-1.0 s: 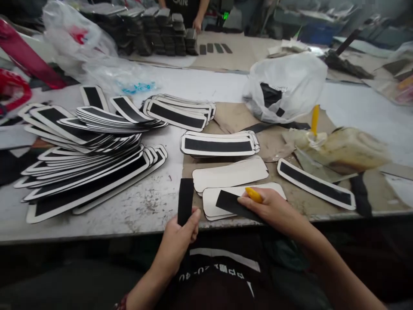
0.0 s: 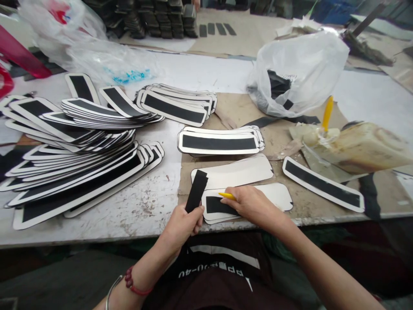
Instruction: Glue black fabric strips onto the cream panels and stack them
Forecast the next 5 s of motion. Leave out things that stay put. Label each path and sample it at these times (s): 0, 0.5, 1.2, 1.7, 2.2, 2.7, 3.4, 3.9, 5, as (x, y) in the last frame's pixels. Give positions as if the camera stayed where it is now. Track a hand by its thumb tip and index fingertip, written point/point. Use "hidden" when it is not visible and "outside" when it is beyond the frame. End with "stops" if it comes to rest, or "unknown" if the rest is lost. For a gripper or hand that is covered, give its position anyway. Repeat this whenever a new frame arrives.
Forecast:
yellow-handled glue brush: (229, 196) (227, 195) (227, 197) (287, 193) (280, 187) (278, 186) (301, 186) (310, 198) (310, 226)
bunch of black fabric strips: (196, 193) (194, 194) (196, 191) (198, 192) (199, 192) (201, 192) (202, 192) (200, 194) (170, 200)
black fabric strip: (227, 207) (227, 207) (226, 206) (242, 202) (240, 201) (241, 200) (245, 199) (251, 200) (233, 207)
cream panel: (247, 201) (247, 201) (247, 201) (240, 202) (237, 201) (238, 201) (242, 199) (249, 199) (232, 205)
left hand: (206, 207)/(201, 222) (206, 206)/(200, 222) (209, 203)/(199, 219) (212, 202)/(198, 226) (213, 203)/(200, 227) (214, 202)/(201, 225) (213, 202)/(201, 229) (212, 204)/(204, 221) (197, 210)/(191, 207)
right hand: (224, 200)/(230, 203) (221, 199)/(227, 202) (225, 202)/(230, 202) (281, 192)/(283, 197) (273, 189)/(276, 191) (273, 188)/(275, 191) (291, 183)/(294, 190) (296, 193)/(298, 190) (292, 195)/(291, 201)

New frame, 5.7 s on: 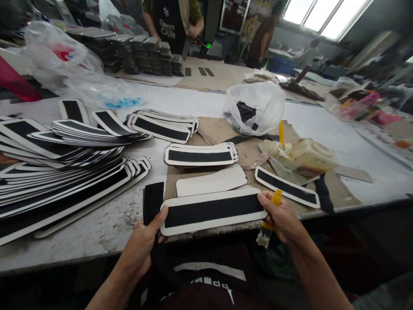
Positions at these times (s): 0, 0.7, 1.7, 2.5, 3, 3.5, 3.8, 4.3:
yellow-handled glue brush: (270, 219) (262, 207) (257, 231) (254, 196) (254, 162) (229, 199) (231, 205) (225, 209)
bunch of black fabric strips: (153, 204) (144, 200) (139, 203) (143, 185) (154, 165) (174, 176) (179, 177) (186, 177)
black fabric strip: (214, 210) (209, 202) (205, 210) (204, 193) (209, 190) (231, 225) (235, 234) (236, 242)
cream panel: (214, 210) (209, 202) (205, 210) (204, 193) (209, 190) (231, 225) (235, 234) (236, 242)
left hand: (172, 208)/(168, 218) (165, 200)/(163, 197) (164, 203)/(161, 208) (161, 186)/(161, 193) (172, 173)/(172, 174) (188, 188)/(188, 197) (194, 191)/(194, 197) (200, 197)/(193, 210)
right hand: (258, 194)/(261, 203) (247, 193)/(251, 201) (243, 212)/(245, 216) (240, 182)/(247, 193) (236, 167)/(239, 165) (216, 207)/(228, 208) (216, 213)/(229, 215) (214, 217)/(225, 218)

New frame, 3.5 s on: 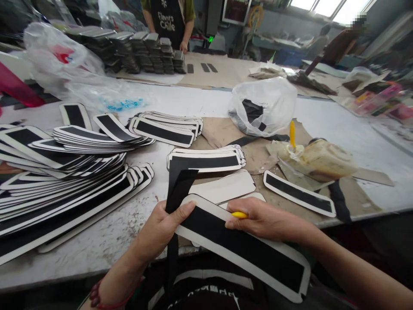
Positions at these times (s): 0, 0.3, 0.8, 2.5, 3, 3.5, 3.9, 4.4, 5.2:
yellow-handled glue brush: (240, 215) (242, 224) (236, 227) (338, 154) (321, 136) (309, 145) (333, 164) (236, 225) (277, 214)
bunch of black fabric strips: (179, 189) (184, 191) (192, 191) hidden hidden hidden (160, 195) (183, 214) (178, 216)
black fabric strip: (242, 245) (248, 257) (248, 266) (209, 160) stops
cream panel: (242, 245) (248, 257) (248, 266) (209, 160) stops
cream panel: (244, 201) (244, 201) (244, 201) (244, 201) (244, 201) (244, 201) (244, 201) (244, 201) (223, 220)
left hand: (195, 203)/(195, 212) (201, 209)/(201, 212) (208, 215)/(200, 229) unknown
right hand: (225, 225)/(238, 226) (226, 233)/(241, 234) (224, 237)/(236, 237) (345, 132)/(325, 149) (318, 132)/(316, 135) (302, 145)/(302, 144) (342, 158)/(343, 160) (241, 218)/(236, 218) (276, 212)/(273, 210)

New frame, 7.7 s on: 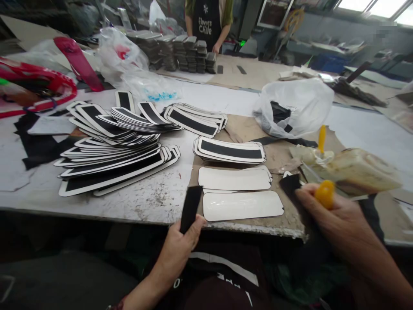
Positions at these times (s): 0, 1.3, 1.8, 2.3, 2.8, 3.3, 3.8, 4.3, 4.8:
yellow-handled glue brush: (324, 195) (233, 199) (281, 205) (271, 194) (269, 194) (268, 193) (292, 194) (305, 223) (296, 240)
bunch of black fabric strips: (190, 209) (196, 189) (199, 191) (199, 192) (199, 192) (200, 191) (201, 191) (193, 193) (184, 197)
cream panel: (243, 205) (243, 205) (239, 206) (235, 206) (234, 206) (234, 206) (239, 204) (243, 208) (238, 212)
black fabric strip: (302, 207) (224, 211) (241, 209) (236, 205) (235, 205) (235, 205) (241, 203) (244, 208) (239, 212)
left hand: (206, 217)/(206, 224) (209, 202)/(202, 210) (210, 203)/(203, 211) (211, 205)/(202, 216) (210, 203)/(202, 215) (212, 203)/(202, 219) (212, 203)/(200, 222) (208, 202)/(194, 215) (201, 204)/(193, 208)
right hand: (290, 191)/(295, 202) (219, 198)/(218, 202) (272, 204)/(277, 210) (267, 194)/(274, 196) (264, 194)/(271, 196) (263, 195)/(270, 196) (281, 191)/(289, 204) (282, 203)/(293, 214) (287, 209)/(292, 224)

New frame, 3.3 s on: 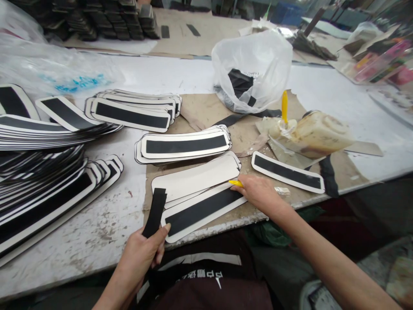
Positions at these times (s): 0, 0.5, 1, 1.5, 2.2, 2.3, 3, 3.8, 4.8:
yellow-handled glue brush: (238, 183) (260, 181) (273, 214) (265, 237) (249, 204) (246, 187) (236, 123) (280, 161) (204, 196)
bunch of black fabric strips: (155, 213) (154, 214) (139, 224) (124, 237) (85, 201) (65, 180) (107, 126) (145, 190) (141, 203)
cream panel: (203, 211) (208, 208) (211, 214) (205, 223) (184, 188) (176, 173) (179, 139) (187, 146) (187, 146)
black fabric strip: (203, 211) (208, 208) (211, 215) (204, 224) (183, 188) (175, 173) (178, 139) (187, 146) (187, 146)
cream panel: (195, 177) (195, 177) (195, 177) (195, 177) (195, 177) (195, 177) (195, 177) (196, 179) (202, 192)
left hand: (172, 223)/(162, 246) (172, 224)/(160, 254) (160, 231)/(148, 251) (148, 240)/(144, 243) (116, 194)/(110, 214) (107, 175)/(101, 194) (129, 130)/(134, 142) (154, 190)/(155, 193) (152, 212)/(153, 220)
right hand: (233, 187)/(241, 186) (249, 181)/(258, 192) (250, 198)/(262, 204) (254, 208)/(262, 218) (238, 170)/(247, 181) (233, 157)/(243, 168) (220, 124)/(228, 135) (280, 140)/(269, 159) (196, 192)/(199, 193)

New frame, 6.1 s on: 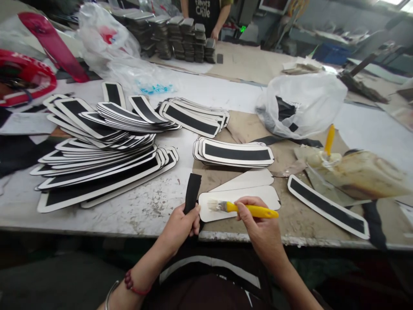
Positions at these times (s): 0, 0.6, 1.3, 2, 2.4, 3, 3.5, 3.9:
yellow-handled glue brush: (244, 208) (319, 211) (264, 218) hidden hidden (281, 205) (220, 192) (216, 193)
bunch of black fabric strips: (192, 195) (189, 196) (230, 214) hidden hidden (175, 198) (186, 191) (189, 190)
black fabric strip: hidden hidden hidden hidden hidden (268, 217) (229, 206) (228, 205)
left hand: (203, 204)/(199, 215) (201, 201)/(195, 205) (243, 227)/(242, 234) unknown
right hand: (241, 204)/(238, 205) (311, 206)/(306, 204) (244, 212)/(245, 226) unknown

